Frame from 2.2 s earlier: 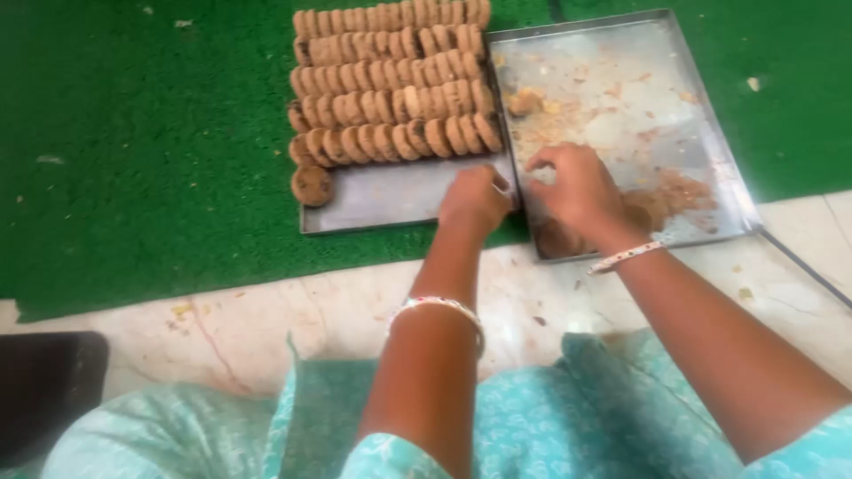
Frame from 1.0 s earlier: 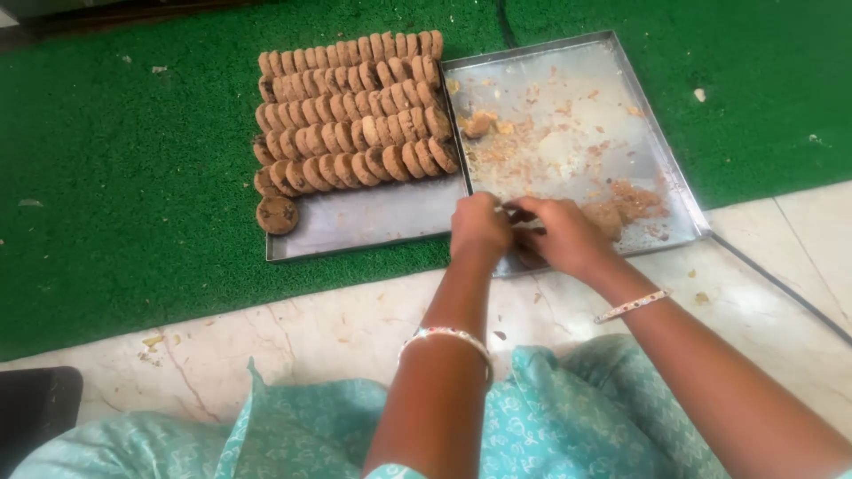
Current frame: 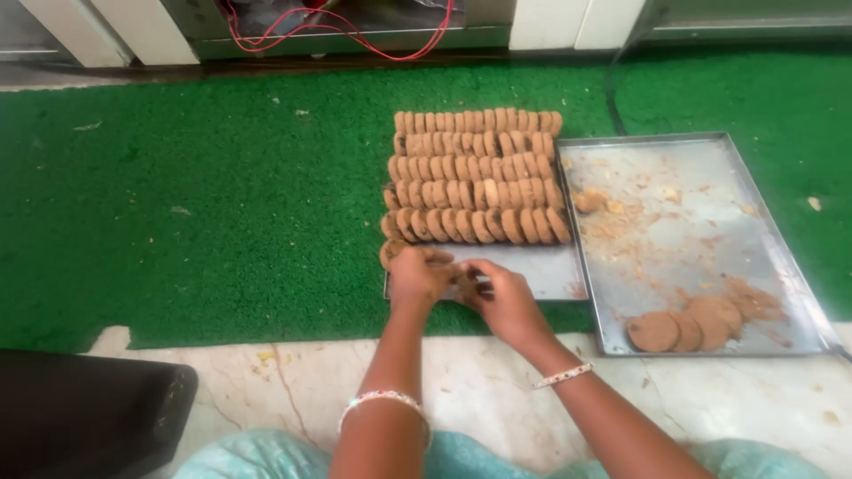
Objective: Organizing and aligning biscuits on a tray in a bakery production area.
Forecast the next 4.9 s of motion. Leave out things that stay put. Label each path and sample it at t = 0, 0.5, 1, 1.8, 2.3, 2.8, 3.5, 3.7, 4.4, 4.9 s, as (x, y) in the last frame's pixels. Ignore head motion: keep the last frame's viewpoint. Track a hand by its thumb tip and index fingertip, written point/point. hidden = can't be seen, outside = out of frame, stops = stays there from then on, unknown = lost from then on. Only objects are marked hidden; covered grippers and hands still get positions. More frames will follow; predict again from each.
round brown biscuit: (466, 282) (427, 279) (413, 260) (413, 247) (411, 255) stops
round brown biscuit: (652, 331) (652, 331) (652, 331) (652, 331) (652, 331) (672, 331) (632, 286) (592, 270) (451, 256) (433, 254)
left hand: (463, 269)/(446, 263) (393, 277)/(376, 259) (390, 262)/(378, 241) (418, 250)/(398, 228) (602, 323)/(589, 288) (672, 341)/(639, 316) (648, 284)/(627, 285) (609, 268)/(586, 268) (457, 267)/(443, 249) (424, 267)/(427, 256)
right hand: (463, 294)/(463, 267) (410, 292)/(422, 264) (401, 267)/(415, 245) (439, 267)/(454, 239) (605, 274)/(603, 263) (676, 316)/(672, 302) (648, 282)/(645, 278) (606, 264)/(606, 264) (446, 258)/(452, 256) (433, 260)/(438, 249)

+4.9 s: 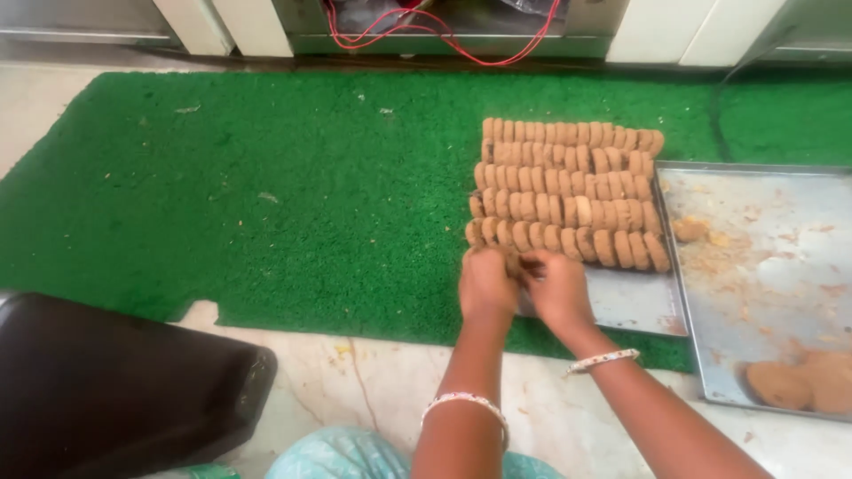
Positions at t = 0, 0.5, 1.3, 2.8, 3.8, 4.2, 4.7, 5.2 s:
round brown biscuit: (777, 385) (777, 385) (777, 385) (717, 304) (524, 263) (515, 266) stops
left hand: (508, 277)/(511, 265) (512, 277)/(509, 263) (560, 286)/(546, 249) (732, 327)/(726, 298) (484, 275)/(482, 269) (489, 274)/(478, 262) (512, 285)/(498, 275) (697, 341)/(699, 329)
right hand: (518, 271)/(523, 259) (515, 267)/(518, 258) (577, 280)/(575, 271) (715, 313)/(716, 298) (521, 274)/(533, 258) (513, 272)/(524, 261) (554, 281)/(566, 264) (745, 314)/(741, 306)

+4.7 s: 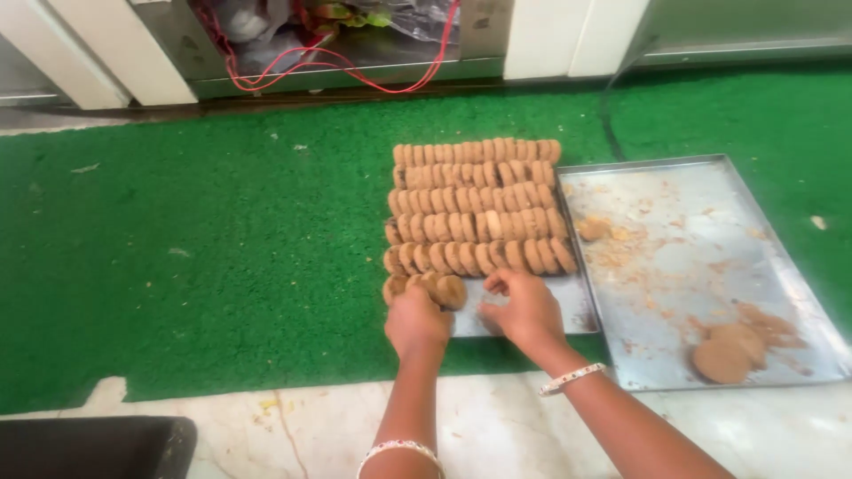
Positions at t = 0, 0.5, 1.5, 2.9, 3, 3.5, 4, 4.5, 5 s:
round brown biscuit: (720, 361) (725, 357) (733, 351) (478, 300) (475, 299) (473, 296) (471, 306) stops
round brown biscuit: (741, 345) (741, 345) (741, 345) (741, 345) (741, 345) (741, 345) (741, 345) (756, 352) (760, 350)
left hand: (445, 315)/(432, 306) (618, 345)/(619, 332) (772, 375)/(712, 337) (471, 319)/(468, 289) (467, 308)/(468, 287) (469, 308)/(457, 281) (585, 333)/(570, 291) (760, 378)/(729, 337) (773, 391)/(743, 334)
right hand: (481, 307)/(491, 288) (654, 313)/(650, 306) (747, 341)/(741, 346) (484, 307)/(488, 288) (478, 306)/(483, 287) (479, 299)/(480, 284) (592, 299)/(591, 301) (760, 355)/(757, 338) (771, 362)/(771, 336)

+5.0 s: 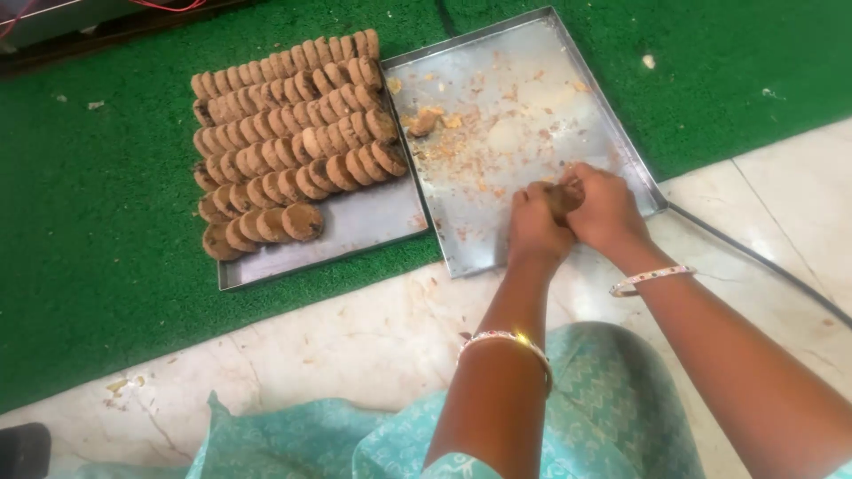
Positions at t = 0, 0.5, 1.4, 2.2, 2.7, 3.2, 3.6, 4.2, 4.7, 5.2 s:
round brown biscuit: (562, 200) (461, 176) (319, 212) (360, 339) stops
left hand: (573, 233)/(549, 188) (460, 199)/(446, 166) (304, 232)/(293, 202) (312, 255)/(291, 242) (336, 300)/(320, 297) (335, 331)/(333, 323) (344, 351)/(345, 345) (349, 365)/(354, 366) (354, 368)/(358, 369) (350, 373)/(356, 371)
right hand: (569, 208)/(567, 184) (447, 186)/(460, 162) (308, 216)/(320, 196) (315, 243)/(349, 223) (356, 286)/(376, 283) (371, 333)/(398, 315) (376, 356)/(403, 344) (397, 355)/(411, 352) (401, 336)/(418, 338) (386, 371)/(420, 345)

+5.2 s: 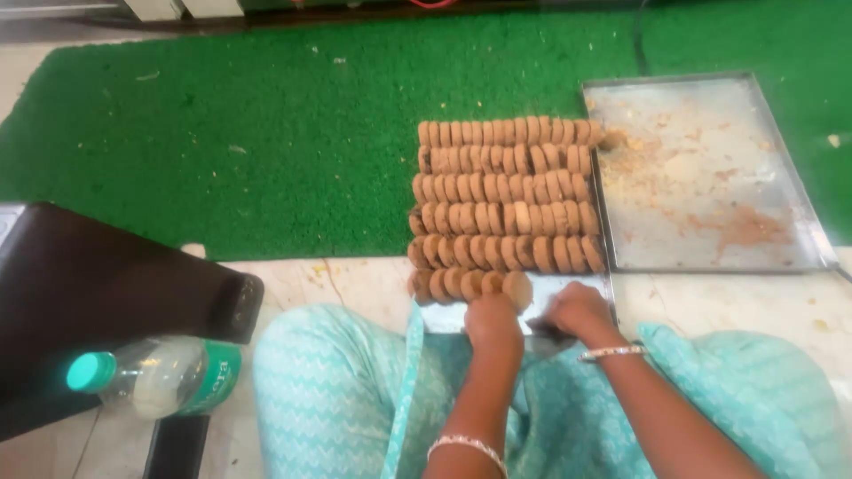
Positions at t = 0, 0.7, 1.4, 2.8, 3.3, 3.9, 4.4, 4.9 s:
left hand: (503, 314)/(505, 315) (504, 310)/(502, 310) (513, 240)/(505, 232) (477, 148)/(453, 117) (446, 142)/(441, 118) (436, 143)/(428, 113) (442, 146)/(429, 113) (436, 153)/(428, 115)
right hand: (533, 322)/(564, 312) (545, 311)/(564, 306) (542, 224)/(546, 195) (485, 127)/(483, 106) (472, 135)/(469, 116) (468, 131)/(465, 113) (456, 135)/(445, 113) (458, 139)/(444, 112)

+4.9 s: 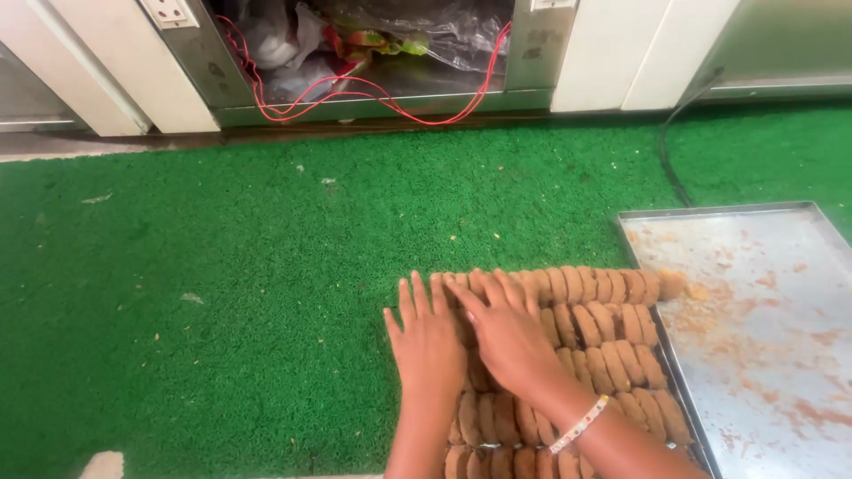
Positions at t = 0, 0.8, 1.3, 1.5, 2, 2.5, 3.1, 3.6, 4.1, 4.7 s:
left hand: (443, 325)/(431, 275) (475, 321)/(457, 275) (479, 317)/(461, 274) (480, 321)/(462, 273) (485, 316)/(467, 276) (485, 327)/(470, 287) (483, 324)/(470, 287) (486, 327)/(469, 288) (486, 333)/(475, 286) (495, 326)/(490, 288)
right hand: (474, 315)/(454, 278) (493, 311)/(487, 278) (489, 313)/(481, 276) (489, 313)/(480, 278) (493, 306)/(485, 276) (494, 315)/(497, 281) (495, 315)/(506, 280) (495, 315)/(513, 281) (496, 312)/(513, 283) (510, 313)/(518, 282)

